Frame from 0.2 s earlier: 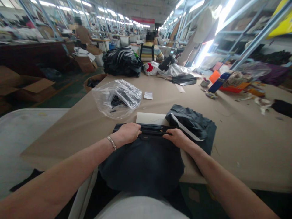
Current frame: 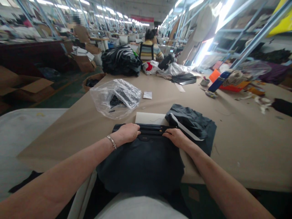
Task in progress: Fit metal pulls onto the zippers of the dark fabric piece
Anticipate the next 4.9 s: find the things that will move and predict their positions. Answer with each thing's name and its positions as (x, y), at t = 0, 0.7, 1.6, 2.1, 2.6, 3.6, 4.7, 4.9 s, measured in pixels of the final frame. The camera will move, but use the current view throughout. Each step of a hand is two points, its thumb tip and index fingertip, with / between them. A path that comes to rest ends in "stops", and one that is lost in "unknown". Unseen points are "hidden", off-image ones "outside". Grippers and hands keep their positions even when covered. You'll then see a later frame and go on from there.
dark fabric panel with zipper: (142, 161) (146, 161) (113, 146) stops
dark fabric panel with zipper: (189, 122) (188, 118) (190, 121) (194, 110) (188, 180) (149, 167) (149, 165) (149, 165)
dark fabric panel with zipper: hidden hidden hidden (213, 150) (213, 150) (213, 150) (197, 128) (197, 129)
left hand: (140, 132)/(137, 133) (152, 144)/(156, 140) (150, 144)/(156, 140) (184, 135)/(191, 129) (166, 149)/(165, 150) unknown
right hand: (163, 133)/(164, 137) (178, 128)/(181, 122) (187, 126)/(185, 124) (198, 103)/(189, 92) (186, 134)/(180, 125) (166, 138)/(168, 143) (198, 134)/(200, 134) (200, 132)/(202, 133)

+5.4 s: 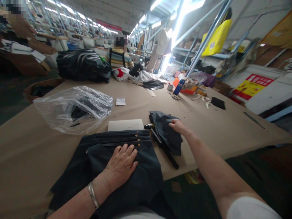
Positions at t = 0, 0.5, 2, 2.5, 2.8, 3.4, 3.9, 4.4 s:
dark fabric panel with zipper: (166, 129) (156, 129) (120, 218) (120, 189) (122, 186) (119, 186) stops
dark fabric panel with zipper: hidden (166, 126) (166, 126) (166, 126) (166, 126) (165, 129) (176, 120) (164, 126)
right hand: (168, 125)/(168, 126) (171, 132)/(172, 130) (150, 165)/(148, 163) (143, 147)/(145, 151) (142, 148)/(145, 151) (170, 132)/(171, 127) (183, 118)/(181, 117) (174, 108)/(172, 109)

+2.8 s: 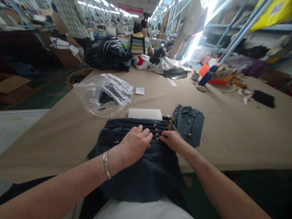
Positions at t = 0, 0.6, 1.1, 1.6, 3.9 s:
dark fabric panel with zipper: (188, 124) (185, 122) (202, 113) (205, 113) (119, 156)
left hand: (147, 145)/(147, 139) (154, 159)/(156, 145) (152, 159)/(156, 145) (162, 122)/(169, 112) (113, 102)/(114, 106)
right hand: (159, 137)/(161, 141) (190, 126)/(191, 122) (211, 113)/(208, 111) (210, 96)/(205, 98) (154, 145)/(153, 147)

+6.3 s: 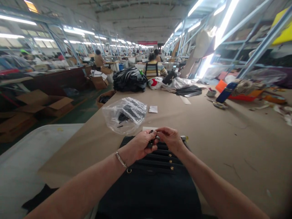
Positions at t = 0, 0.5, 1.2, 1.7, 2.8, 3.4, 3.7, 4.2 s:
handful of dark zipper pulls: (151, 144) (157, 136) (162, 132) (163, 133) hidden (155, 140) (158, 140) (161, 137)
small zipper pull: (156, 133) (170, 126) (168, 137) (168, 139) (164, 137) (167, 133) (166, 135) (166, 140)
left hand: (158, 132)/(158, 135) (162, 129)/(161, 129) (167, 138)/(165, 137) (166, 140)/(164, 139) (167, 140)/(164, 140) (167, 133)/(164, 138) (168, 131)/(166, 137) (164, 142)/(162, 142)
right hand: (157, 133)/(155, 133) (169, 122)/(169, 123) (171, 136)/(167, 137) (172, 141)/(169, 141) (162, 133)/(162, 133) (170, 131)/(173, 131) (168, 135)/(167, 136) (170, 143)/(168, 144)

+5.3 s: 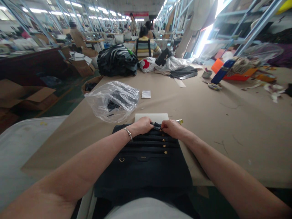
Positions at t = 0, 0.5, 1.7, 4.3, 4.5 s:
small zipper pull: hidden (158, 124) (161, 130) hidden (155, 132)
left hand: (152, 127)/(151, 130) (161, 130)/(160, 132) (159, 130)/(156, 134) unknown
right hand: (165, 129)/(162, 129) (159, 125)/(160, 126) (166, 130)/(164, 132) unknown

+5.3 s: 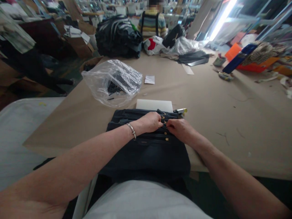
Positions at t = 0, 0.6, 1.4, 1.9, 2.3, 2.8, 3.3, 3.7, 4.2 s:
handful of dark zipper pulls: hidden (150, 128) hidden hidden hidden hidden hidden hidden (157, 140)
small zipper pull: hidden (157, 119) (166, 116) (167, 129) (166, 129) (166, 129) (165, 127) hidden hidden
left hand: (161, 125)/(159, 128) (163, 104)/(164, 118) (167, 120)/(163, 125) (166, 127)/(161, 131) (163, 129)/(161, 132) (163, 128)/(159, 132) (163, 126)/(157, 128) (163, 105)/(166, 118) (168, 127)/(167, 135)
right hand: (170, 127)/(168, 129) (157, 121)/(154, 120) (167, 117)/(166, 117) (169, 130)/(169, 132) (171, 132)/(167, 133) (170, 133)/(168, 134) (170, 131)/(169, 131) (151, 133)/(150, 132) (165, 131)/(167, 129)

